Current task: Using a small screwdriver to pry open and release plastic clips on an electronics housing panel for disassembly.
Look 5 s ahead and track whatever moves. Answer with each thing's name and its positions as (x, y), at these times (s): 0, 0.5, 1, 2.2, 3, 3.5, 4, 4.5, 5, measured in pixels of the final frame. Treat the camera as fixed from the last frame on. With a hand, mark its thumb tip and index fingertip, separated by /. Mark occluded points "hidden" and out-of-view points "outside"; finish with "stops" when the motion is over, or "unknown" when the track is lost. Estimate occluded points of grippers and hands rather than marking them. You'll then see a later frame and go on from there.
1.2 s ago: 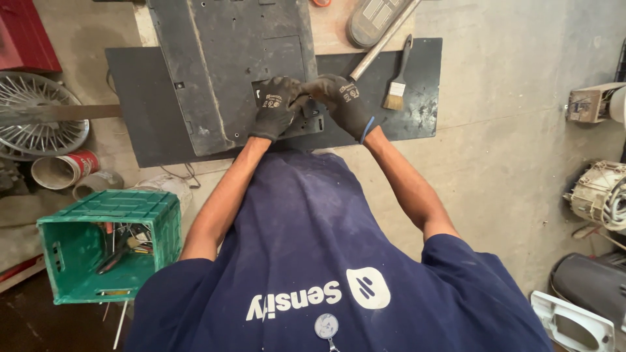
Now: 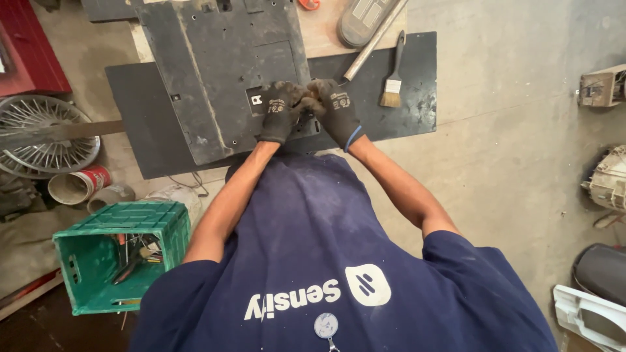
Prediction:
small orange-handled screwdriver: (310, 94) (307, 94) (320, 96) (334, 91) (332, 102) (310, 102) (320, 100) (313, 102) (309, 97)
left hand: (311, 95)/(297, 93) (313, 94)/(298, 90) (310, 122)/(303, 90) (327, 118)/(302, 95) (311, 124)/(306, 95) (300, 122)/(297, 94) stops
right hand: (301, 101)/(309, 90) (304, 99)/(313, 93) (315, 96)/(321, 89) (330, 93)/(326, 96) (326, 98)/(328, 93) (303, 101)/(309, 95) (309, 101)/(314, 93) (302, 103)/(309, 95) (302, 95)/(312, 96)

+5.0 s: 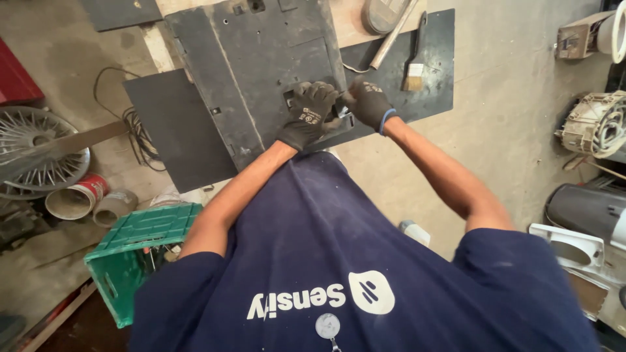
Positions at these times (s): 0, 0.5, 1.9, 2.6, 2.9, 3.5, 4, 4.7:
small orange-handled screwdriver: (347, 97) (345, 95) (351, 96) (358, 94) (363, 95) (358, 94) (363, 97) (363, 92)
dark gray plastic housing panel: (260, 78) (267, 78) (267, 89) (262, 80) (261, 77) (265, 76) stops
left hand: (338, 120)/(337, 94) (342, 122)/(338, 96) (351, 123)/(348, 95) (347, 98)/(335, 80) (346, 97)/(336, 84) (351, 94)/(338, 85) stops
right hand: (341, 96)/(349, 95) (347, 99)/(348, 97) (357, 104)/(350, 91) (357, 104)/(356, 94) (353, 103)/(363, 90) (353, 101)/(358, 91) (351, 112)/(360, 87) (358, 107)/(363, 86)

